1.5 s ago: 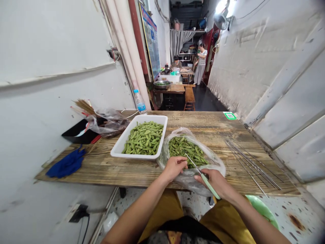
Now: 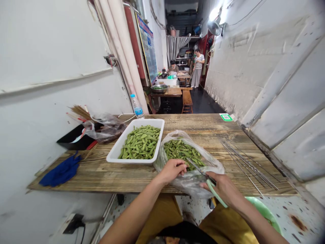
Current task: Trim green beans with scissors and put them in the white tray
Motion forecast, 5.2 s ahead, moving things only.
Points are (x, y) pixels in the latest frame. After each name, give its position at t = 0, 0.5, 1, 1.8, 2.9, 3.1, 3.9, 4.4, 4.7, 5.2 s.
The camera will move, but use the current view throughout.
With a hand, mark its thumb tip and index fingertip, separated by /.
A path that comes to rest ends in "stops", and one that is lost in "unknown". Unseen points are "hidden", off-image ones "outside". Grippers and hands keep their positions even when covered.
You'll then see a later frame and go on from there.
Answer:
scissors with pale green handles: (208, 179) (224, 177) (211, 176) (202, 174) (203, 173) (220, 171) (212, 174) (198, 168) (213, 170) (218, 177)
small handful of green beans: (184, 167) (188, 163) (191, 159) (175, 155) (135, 139) hidden hidden hidden hidden hidden
small handful of green beans: hidden hidden hidden hidden hidden hidden hidden (180, 159) (182, 159) (187, 158)
left hand: (187, 165)/(188, 169) (200, 157)/(200, 159) (196, 161)/(196, 167) (184, 154)/(181, 154) (140, 134)/(139, 129) (145, 127)/(145, 122) (195, 155)/(194, 159) (183, 155)/(184, 162) (175, 153)/(182, 150) (196, 165)/(194, 165)
right hand: (204, 181)/(205, 182) (219, 179)/(221, 175) (206, 179)/(206, 174) (198, 179)/(197, 173) (200, 178)/(199, 172) (213, 172)/(213, 165) (211, 177)/(211, 170) (195, 170)/(194, 165) (208, 173)/(210, 166) (217, 179)/(217, 173)

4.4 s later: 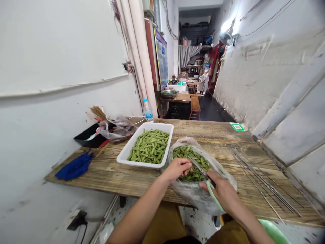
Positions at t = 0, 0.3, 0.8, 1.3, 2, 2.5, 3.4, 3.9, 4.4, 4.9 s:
scissors with pale green handles: (208, 179) (223, 184) (229, 192) (220, 186) (202, 188) (208, 183) (231, 190) (228, 191) (211, 180) (204, 183)
small handful of green beans: (188, 167) (191, 168) (196, 168) (201, 168) (185, 173) (188, 167) (185, 158) (190, 160) (194, 162) (188, 167)
left hand: (193, 164)/(193, 171) (183, 160)/(191, 158) (204, 175)/(202, 175) (206, 170)/(204, 176) (193, 173)/(189, 178) (193, 161)/(189, 163) (190, 159)/(190, 156) (197, 157)/(197, 158) (202, 164)/(197, 164) (197, 169)/(190, 168)
right hand: (204, 181)/(203, 176) (218, 186)/(219, 178) (227, 194)/(227, 186) (216, 189)/(215, 179) (198, 190)/(201, 193) (202, 186)/(202, 180) (224, 193)/(219, 190) (221, 192)/(219, 191) (205, 182)/(207, 185) (199, 185)/(203, 191)

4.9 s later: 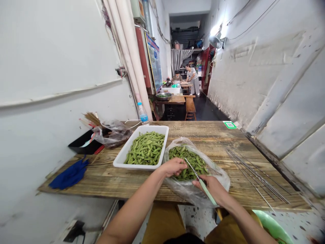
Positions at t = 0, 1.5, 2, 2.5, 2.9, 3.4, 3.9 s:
scissors with pale green handles: (199, 180) hidden (199, 180) (224, 179) (224, 185) (212, 181) (198, 180)
small handful of green beans: (183, 166) (178, 161) (168, 157) (176, 160) (183, 161) (190, 163) (183, 168)
left hand: (192, 167)/(185, 167) (183, 155)/(180, 158) (170, 150)/(169, 153) (194, 161)/(194, 163) (201, 166)/(200, 170) (195, 162)/(195, 163) (188, 166)/(187, 170)

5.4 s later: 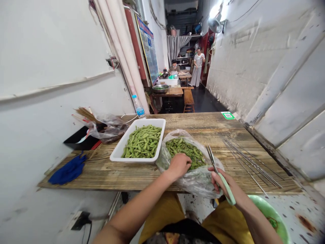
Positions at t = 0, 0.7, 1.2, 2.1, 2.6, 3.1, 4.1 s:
scissors with pale green handles: (217, 172) (210, 173) (201, 171) (199, 169) (196, 171) (211, 167) (216, 172)
small handful of green beans: hidden (187, 156) (185, 159) (184, 159) (179, 160) (135, 137) hidden
left hand: (191, 164)/(192, 165) (194, 157)/(195, 156) (193, 160)/(190, 158) (191, 153)/(187, 155) (186, 155)/(182, 158) (138, 134)/(140, 130) (198, 170)/(202, 169)
right hand: (211, 172)/(208, 171) (204, 176)/(204, 177) (193, 173)/(199, 179) (191, 171)/(195, 175) (188, 172)/(193, 178) (205, 166)/(202, 167) (209, 172)/(207, 172)

